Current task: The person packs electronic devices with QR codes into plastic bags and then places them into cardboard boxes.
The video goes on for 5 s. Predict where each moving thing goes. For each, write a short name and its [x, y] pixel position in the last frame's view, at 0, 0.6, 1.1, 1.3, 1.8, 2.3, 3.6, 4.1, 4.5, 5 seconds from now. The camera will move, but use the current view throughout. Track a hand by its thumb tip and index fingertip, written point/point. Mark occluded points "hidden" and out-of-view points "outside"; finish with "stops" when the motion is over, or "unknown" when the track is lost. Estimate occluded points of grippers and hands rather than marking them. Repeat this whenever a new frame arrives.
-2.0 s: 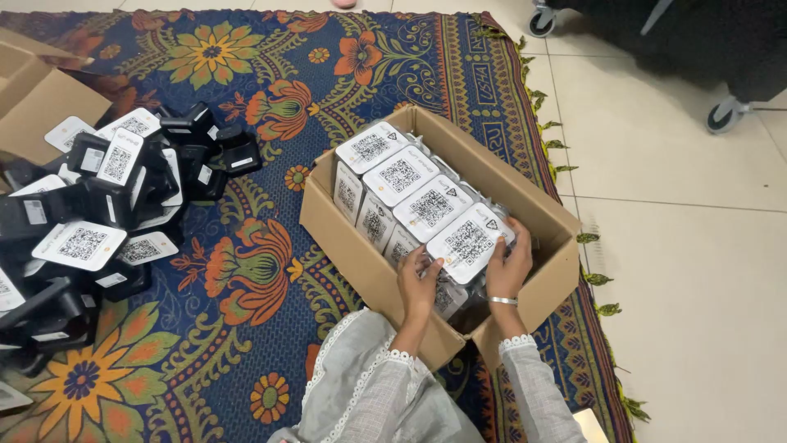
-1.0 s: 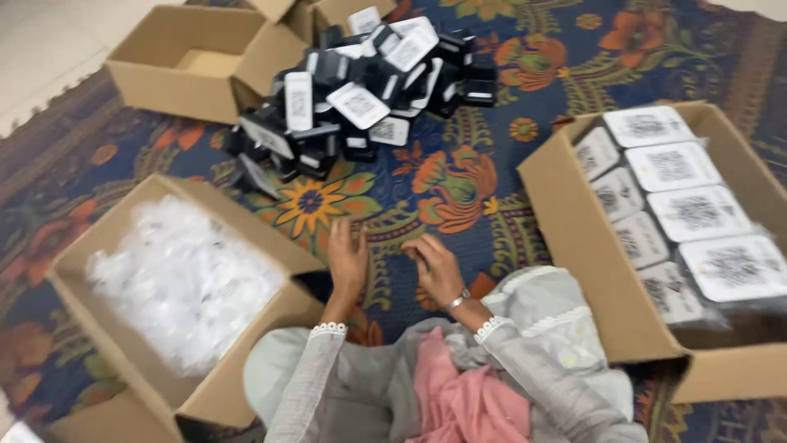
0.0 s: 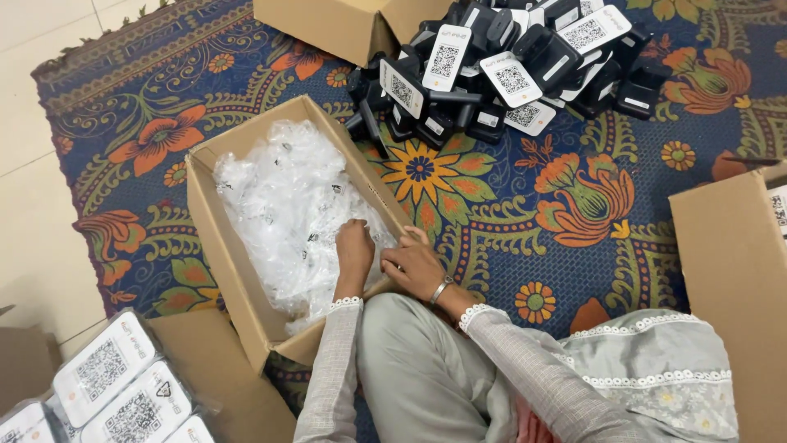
clear plastic bag: [373, 234] [365, 222] [369, 232] [383, 227] [389, 220] [496, 219] [542, 261] [550, 263] [555, 262] [588, 285]
left hand: [369, 234]/[368, 232] [359, 219]/[354, 212] [343, 221]/[343, 222] [369, 230]/[366, 232] [363, 232]/[362, 235] [425, 210]/[418, 194] [534, 222]/[541, 231] [508, 219]/[517, 204] [501, 220]/[508, 200] [524, 228]/[531, 210]
right hand: [384, 263]/[386, 267] [382, 262]/[382, 268] [377, 263]/[384, 213] [368, 259]/[394, 210] [411, 222]/[402, 222] [526, 233]/[517, 237] [562, 293]/[554, 285] [630, 298]/[585, 287] [658, 298]/[610, 274] [664, 340]/[599, 253]

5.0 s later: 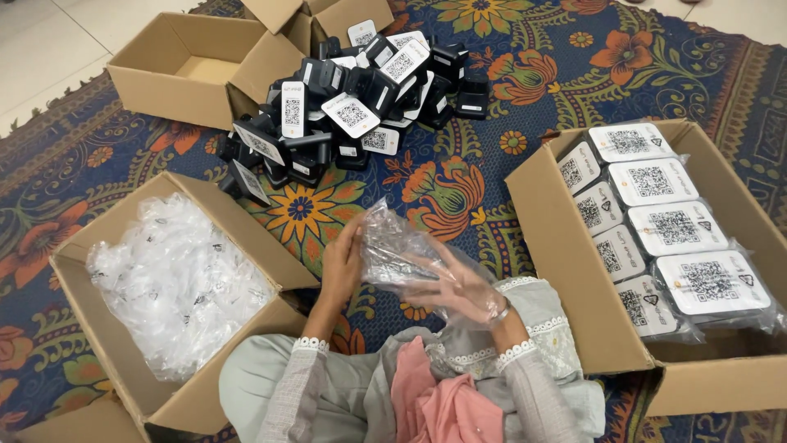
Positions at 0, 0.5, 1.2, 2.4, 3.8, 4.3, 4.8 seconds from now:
black device with white QR code face: [248, 182] [248, 182] [248, 182] [281, 195] [410, 277] stops
clear plastic bag: [418, 261] [421, 253] [335, 237] [346, 242] [381, 256] [380, 253] [346, 230]
left hand: [361, 229]/[367, 212] [428, 274]/[399, 225] [336, 249]/[341, 246] [364, 265]/[367, 261] [384, 222]/[380, 218] [391, 223]/[387, 219] [395, 228]/[397, 217]
right hand: [460, 286]/[421, 232] [419, 278]/[433, 219] [387, 211]/[377, 208] [303, 213]/[302, 210] [437, 309]/[428, 284] [441, 305]/[435, 281] [435, 304]/[434, 281]

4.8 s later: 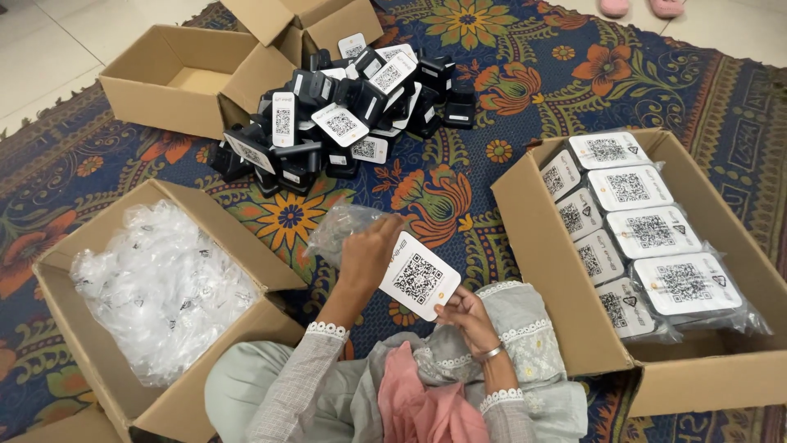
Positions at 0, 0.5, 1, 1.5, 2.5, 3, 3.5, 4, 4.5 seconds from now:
black device with white QR code face: [417, 277] [408, 259] [377, 276] [411, 306] [411, 293] [410, 284] [410, 287] [410, 282] [408, 279]
clear plastic bag: [348, 235] [404, 257] [384, 273] [408, 294] [404, 269] [405, 262] [407, 272] [405, 271] [408, 278]
left hand: [398, 233]/[399, 222] [445, 298]/[453, 281] [414, 269]/[412, 262] [376, 284]/[390, 278] [361, 263]/[363, 255] [378, 265]/[377, 247] [394, 263]/[402, 267] [389, 253]/[387, 248] [400, 253]/[388, 258]
right hand: [438, 309]/[436, 286] [440, 295]/[443, 282] [415, 274]/[419, 273] [418, 267]/[400, 267] [444, 231]/[439, 226] [426, 259]/[422, 241] [411, 259]/[406, 255] [409, 261]/[408, 256] [415, 264]/[411, 259]

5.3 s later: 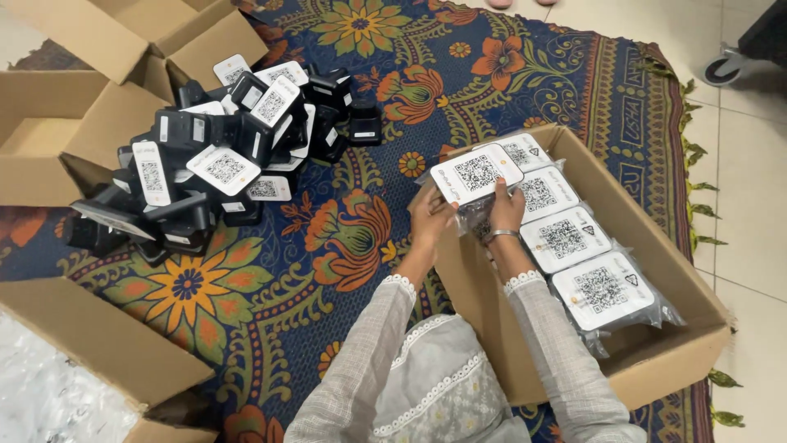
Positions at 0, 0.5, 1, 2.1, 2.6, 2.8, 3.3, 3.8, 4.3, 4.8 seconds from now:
clear plastic bag: hidden hidden hidden [160, 372] [88, 397] [124, 387] [299, 360] [318, 362] [246, 323] [279, 320]
left hand: [455, 203]/[440, 185] [455, 211]/[440, 194] [434, 225]/[431, 207] [185, 369]/[184, 361] [60, 397]/[61, 390] [120, 378]/[114, 378] [281, 374]/[271, 362] [272, 353]/[280, 348] [226, 349]/[249, 339] [260, 341]/[280, 344]
right hand: [502, 178]/[496, 181] [473, 214]/[509, 182] [461, 211]/[471, 184] [140, 434]/[143, 420] [141, 436]/[139, 419] [179, 435]/[165, 411] [336, 353]/[329, 340] [364, 322]/[364, 312] [300, 381]/[322, 376] [321, 359]/[308, 346]

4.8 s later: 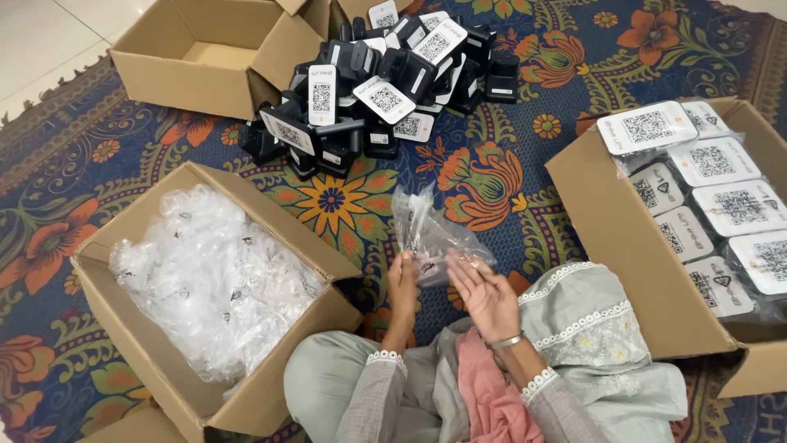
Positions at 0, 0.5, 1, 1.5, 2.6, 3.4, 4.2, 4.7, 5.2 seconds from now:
black device with white QR code face: [339, 133] [339, 133] [339, 133] [339, 133] [339, 133] [337, 136] [376, 187] [461, 287] [495, 270]
clear plastic bag: [433, 236] [459, 257] [454, 258] [467, 260] [438, 266] [354, 216] [355, 222] [387, 219] [402, 234]
left hand: [405, 255]/[418, 263] [451, 276]/[446, 278] [446, 275]/[442, 271] [396, 244]/[392, 243] [434, 265]/[431, 243] [335, 234]/[333, 218] [341, 234]/[335, 217] [380, 248]/[390, 220] [388, 265]/[405, 234]
right hand: [482, 272]/[469, 259] [469, 257]/[457, 241] [467, 273]/[454, 255] [500, 242]/[467, 221] [479, 242]/[448, 231] [328, 157]/[333, 128] [387, 198]/[395, 197] [466, 298]/[466, 289] [505, 295]/[495, 279]

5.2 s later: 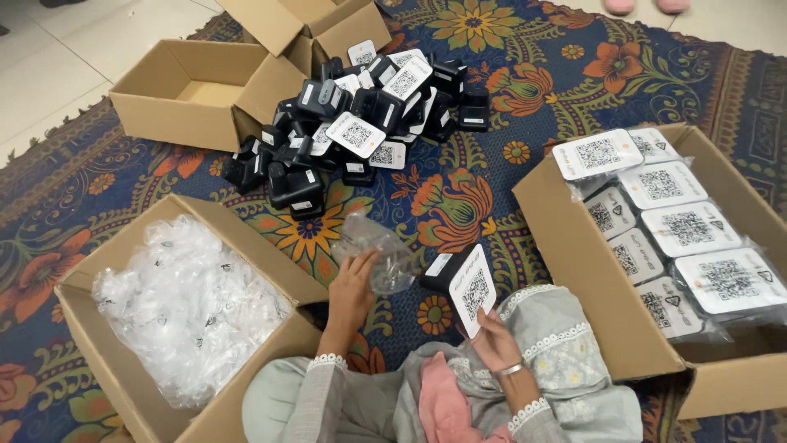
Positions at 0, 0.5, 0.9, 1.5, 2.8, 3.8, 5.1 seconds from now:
black device with white QR code face: [467, 287] [447, 303] [442, 295] [424, 292] [421, 320] [416, 312] [417, 289]
clear plastic bag: [375, 252] [416, 292] [405, 256] [427, 292] [418, 295] stops
left hand: [361, 283]/[378, 252] [397, 298]/[429, 261] [423, 306]/[446, 270] [460, 344]/[477, 321] [364, 267]/[366, 264] [384, 272]/[395, 271] [416, 249]/[394, 251]
right hand: [480, 312]/[472, 296] [464, 324]/[454, 307] [451, 312]/[453, 301] [432, 299]/[433, 289] [457, 257]/[457, 252] [436, 261]/[428, 259] [425, 276]/[419, 272]

